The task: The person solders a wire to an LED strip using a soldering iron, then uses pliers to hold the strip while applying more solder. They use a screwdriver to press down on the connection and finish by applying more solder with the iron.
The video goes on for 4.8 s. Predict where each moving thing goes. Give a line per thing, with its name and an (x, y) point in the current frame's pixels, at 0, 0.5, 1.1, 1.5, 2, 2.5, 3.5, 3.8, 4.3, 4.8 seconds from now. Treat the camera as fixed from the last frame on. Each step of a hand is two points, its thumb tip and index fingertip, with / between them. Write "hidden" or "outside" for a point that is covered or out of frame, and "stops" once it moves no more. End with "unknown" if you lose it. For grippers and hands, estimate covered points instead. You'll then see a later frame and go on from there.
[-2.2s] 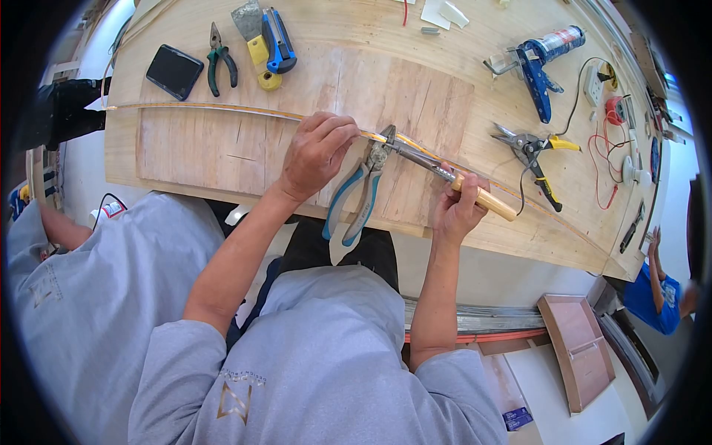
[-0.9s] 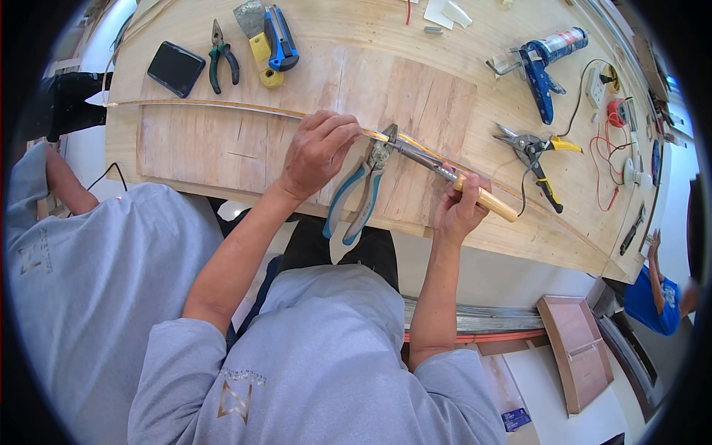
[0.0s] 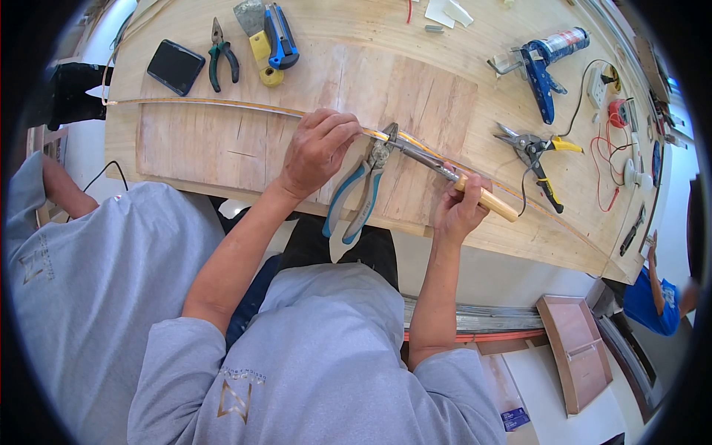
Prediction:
right hand: (474, 176)/(471, 180) (473, 176)/(470, 180) (473, 176)/(470, 180) (474, 176)/(471, 180) (473, 175)/(469, 179) (475, 174)/(469, 183) (475, 174)/(469, 183) (472, 175)/(469, 180) (476, 178)/(472, 180) (480, 193)/(469, 193)

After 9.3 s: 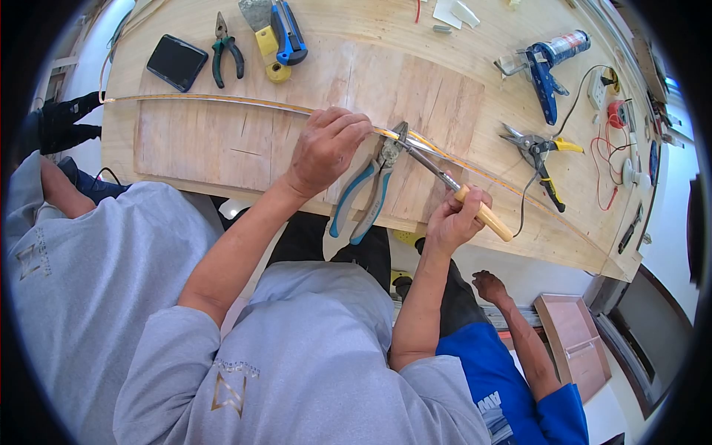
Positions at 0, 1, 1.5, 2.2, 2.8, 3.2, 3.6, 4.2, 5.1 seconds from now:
short thin piece of solder wire: (378, 132) (377, 130) (351, 101) hidden hidden hidden hidden hidden (378, 135)
left hand: (364, 133)/(367, 127) (362, 131)/(365, 124) (341, 111)/(340, 103) (342, 131)/(344, 125) (331, 133)/(335, 127) (344, 127)/(348, 122) (326, 100)/(324, 95) (345, 122)/(355, 119) (363, 140)/(366, 134)

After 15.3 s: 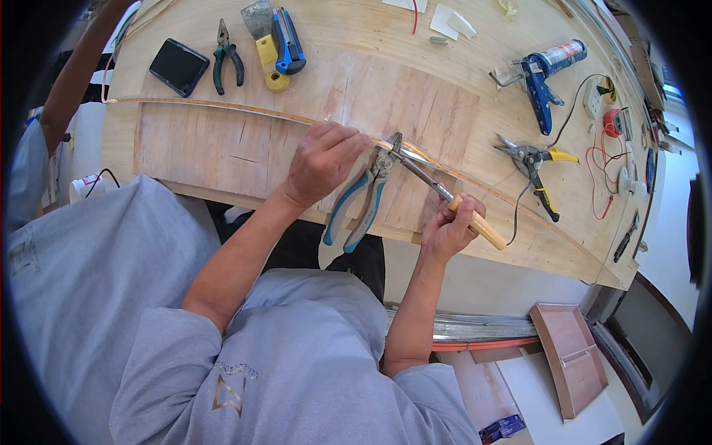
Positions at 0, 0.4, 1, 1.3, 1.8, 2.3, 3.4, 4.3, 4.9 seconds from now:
left hand: (360, 145)/(365, 138) (357, 137)/(358, 129) (376, 137)/(377, 130) stops
right hand: (470, 201)/(465, 203) (475, 206)/(468, 206) (479, 215)/(467, 213) (475, 217)/(465, 219) (479, 208)/(473, 211) (479, 196)/(468, 206) (474, 197)/(466, 203) stops

